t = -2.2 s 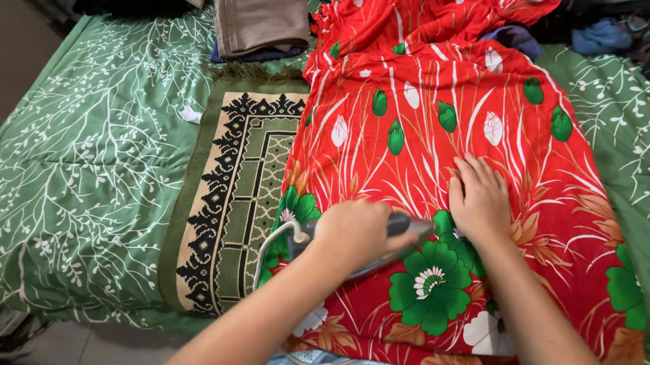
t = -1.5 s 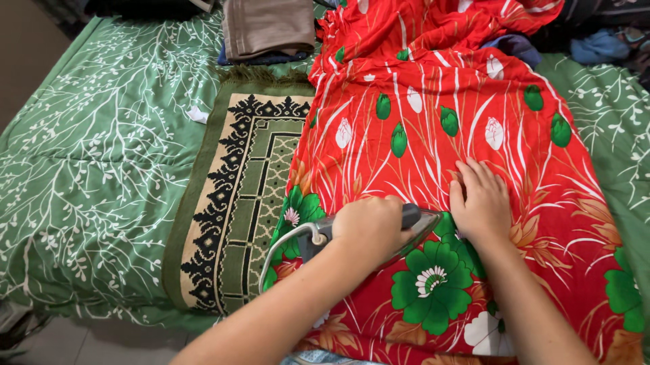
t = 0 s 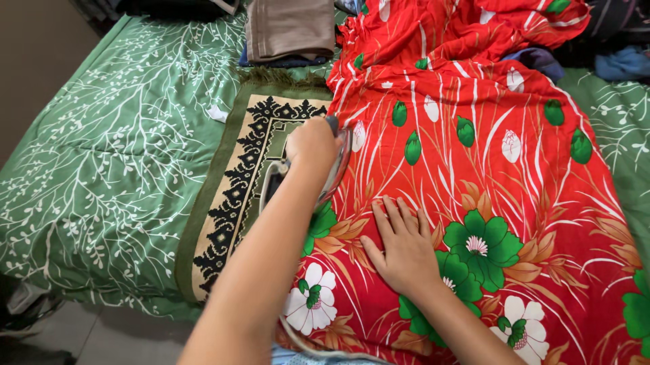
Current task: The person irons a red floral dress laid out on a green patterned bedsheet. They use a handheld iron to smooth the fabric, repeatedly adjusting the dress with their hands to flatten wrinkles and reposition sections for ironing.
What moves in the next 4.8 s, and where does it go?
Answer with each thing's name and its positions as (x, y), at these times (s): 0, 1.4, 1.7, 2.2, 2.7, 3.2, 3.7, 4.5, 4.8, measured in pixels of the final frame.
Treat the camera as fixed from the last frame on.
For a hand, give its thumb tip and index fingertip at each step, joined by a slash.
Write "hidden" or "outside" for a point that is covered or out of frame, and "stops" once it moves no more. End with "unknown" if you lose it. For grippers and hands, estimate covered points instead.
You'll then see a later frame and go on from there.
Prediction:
grey corded iron: (313, 167) (287, 252) (308, 209) (292, 271) (318, 228) (354, 186) (333, 214) (336, 192) (347, 153)
left hand: (342, 141)/(322, 135) (310, 222)/(282, 219) (333, 183)/(309, 177) (314, 247)/(285, 246) (346, 211)/(323, 204) (385, 166)/(364, 155) (368, 197)/(341, 185) (363, 175)/(339, 164) (379, 136)/(359, 125)
right hand: (364, 239)/(378, 202) (364, 238)/(378, 202) (370, 218)/(379, 185) (413, 212)/(427, 182) (469, 214)/(488, 185) (541, 197)/(569, 179) (537, 194)/(566, 175) (444, 185)/(458, 162) (445, 183)/(459, 162)

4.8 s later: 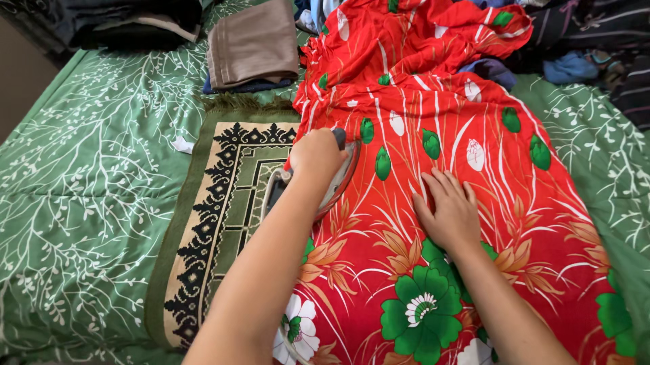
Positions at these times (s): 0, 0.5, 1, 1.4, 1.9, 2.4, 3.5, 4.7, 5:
grey corded iron: (317, 174) (282, 196) (282, 194) (278, 178) (295, 239) (321, 197) (323, 248) (405, 221) (348, 280)
left hand: (347, 155)/(326, 146) (298, 169)/(278, 165) (300, 169)/(279, 163) (294, 150)/(275, 149) (321, 215)/(296, 208) (348, 173)/(323, 163) (357, 229)/(334, 216) (451, 218)/(424, 201) (383, 291)/(362, 264)
right hand: (416, 197)/(427, 174) (418, 195)/(428, 173) (419, 194)/(429, 174) (420, 195)/(429, 174) (420, 195)/(430, 175) (422, 194)/(432, 175) (423, 194)/(430, 176) (493, 237)/(510, 212) (495, 236)/(511, 212)

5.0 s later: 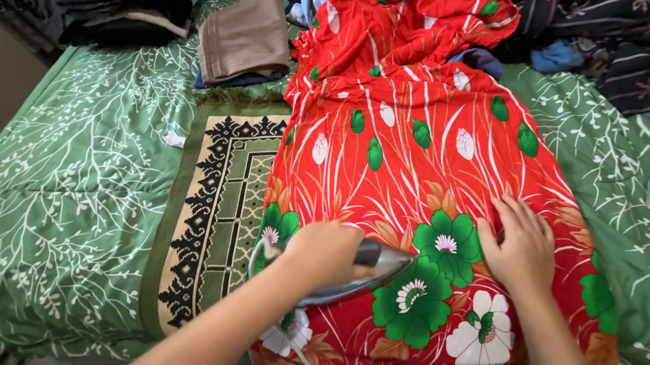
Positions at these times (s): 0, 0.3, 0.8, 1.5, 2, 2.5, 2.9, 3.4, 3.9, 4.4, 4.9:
grey corded iron: (340, 269) (383, 244) (291, 248) (92, 222) (107, 229) stops
red floral dress: (418, 185) (418, 185) (418, 185) (418, 185) (418, 185) (406, 187) (368, 195) (374, 183) (378, 153) (360, 156) (365, 159)
left hand: (372, 276)/(352, 251) (435, 238)/(402, 230) (314, 235)/(292, 228) (156, 213)/(129, 217) (266, 221)/(251, 228) (237, 228)/(236, 239) (152, 290)/(145, 298) (259, 153)/(248, 163) (282, 75)/(276, 79) (258, 84)/(249, 88) (237, 143)/(224, 131)
right hand: (482, 222)/(497, 199) (485, 220)/(499, 198) (486, 221)/(500, 200) (523, 234)/(557, 224) (584, 233)/(618, 241) (597, 210)/(603, 220) (522, 312)/(538, 267) (472, 157)/(477, 161) (445, 71)/(446, 68) (416, 59)/(421, 46) (481, 128)/(489, 122)

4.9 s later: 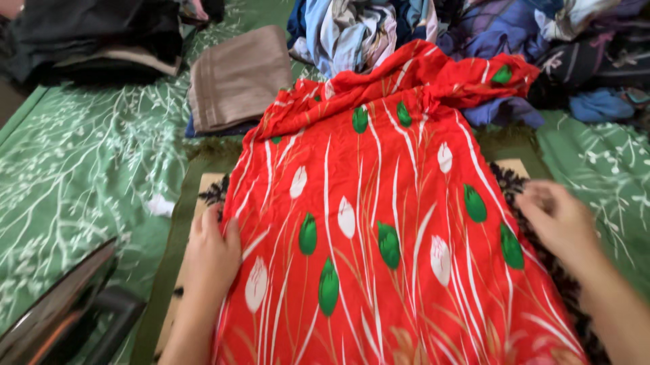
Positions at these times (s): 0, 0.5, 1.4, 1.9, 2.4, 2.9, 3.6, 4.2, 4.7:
grey corded iron: (67, 314) (67, 314) (67, 314) (67, 314) (67, 314) (67, 314) (67, 314) (43, 316) outside
red floral dress: (381, 223) (376, 263) (380, 271) (374, 265) stops
left hand: (231, 220)/(214, 205) outside/(168, 353) outside (253, 315)/(228, 295) (247, 321)/(225, 303) (244, 324)/(223, 306) (155, 342)/(145, 326) (100, 344)/(79, 329) outside
right hand: (521, 196)/(528, 186) (548, 323)/(563, 332) (573, 342)/(590, 338) outside unknown

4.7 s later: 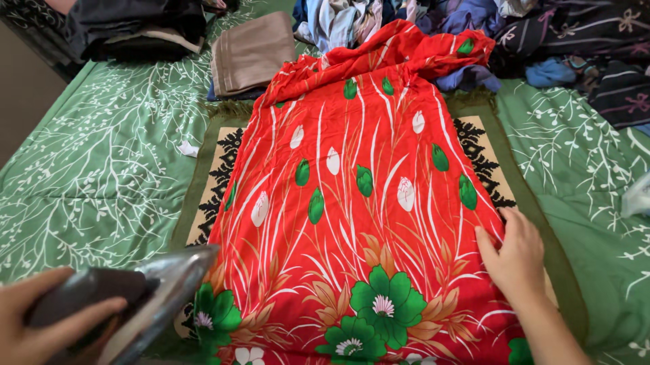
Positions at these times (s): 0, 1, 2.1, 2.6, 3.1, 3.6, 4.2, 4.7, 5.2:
grey corded iron: (127, 304) (374, 210) (368, 245) (390, 266) (295, 272) (389, 270) (461, 236) (460, 234) (471, 207)
left hand: (122, 299)/(116, 274) (425, 190)/(385, 187) (412, 254)/(369, 232) (440, 277)/(395, 256) (343, 277)/(306, 255) (429, 284)/(397, 252) (498, 240)/(469, 219) (498, 242)/(467, 217) (514, 207)/(487, 186)
right hand: (480, 227)/(504, 207) (502, 225)/(515, 223) (500, 223)/(507, 229) (500, 223)/(509, 229) (499, 223)/(508, 230) (514, 229)/(514, 243) (519, 266)/(515, 269) (519, 265)/(515, 270) (516, 276)/(512, 288)

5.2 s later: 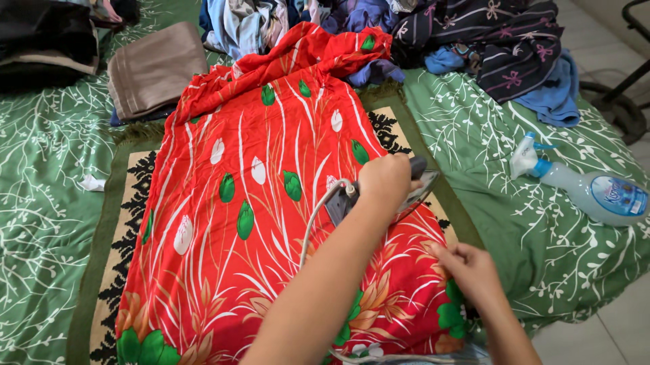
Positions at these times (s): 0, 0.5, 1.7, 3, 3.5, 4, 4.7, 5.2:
grey corded iron: (384, 196) (399, 241) (371, 285) (366, 203) (353, 176) (345, 197) (348, 195) (361, 172)
left hand: (422, 188)/(398, 172) (441, 243)/(415, 224) (412, 297)/(389, 277) (399, 200)/(375, 186) (384, 163)/(362, 155) (378, 192)/(355, 177) (385, 191)/(356, 177) (394, 160)/(373, 150)
right hand: (438, 250)/(438, 261) (448, 271)/(447, 278) (464, 301)/(467, 312) (406, 238)/(429, 208) stops

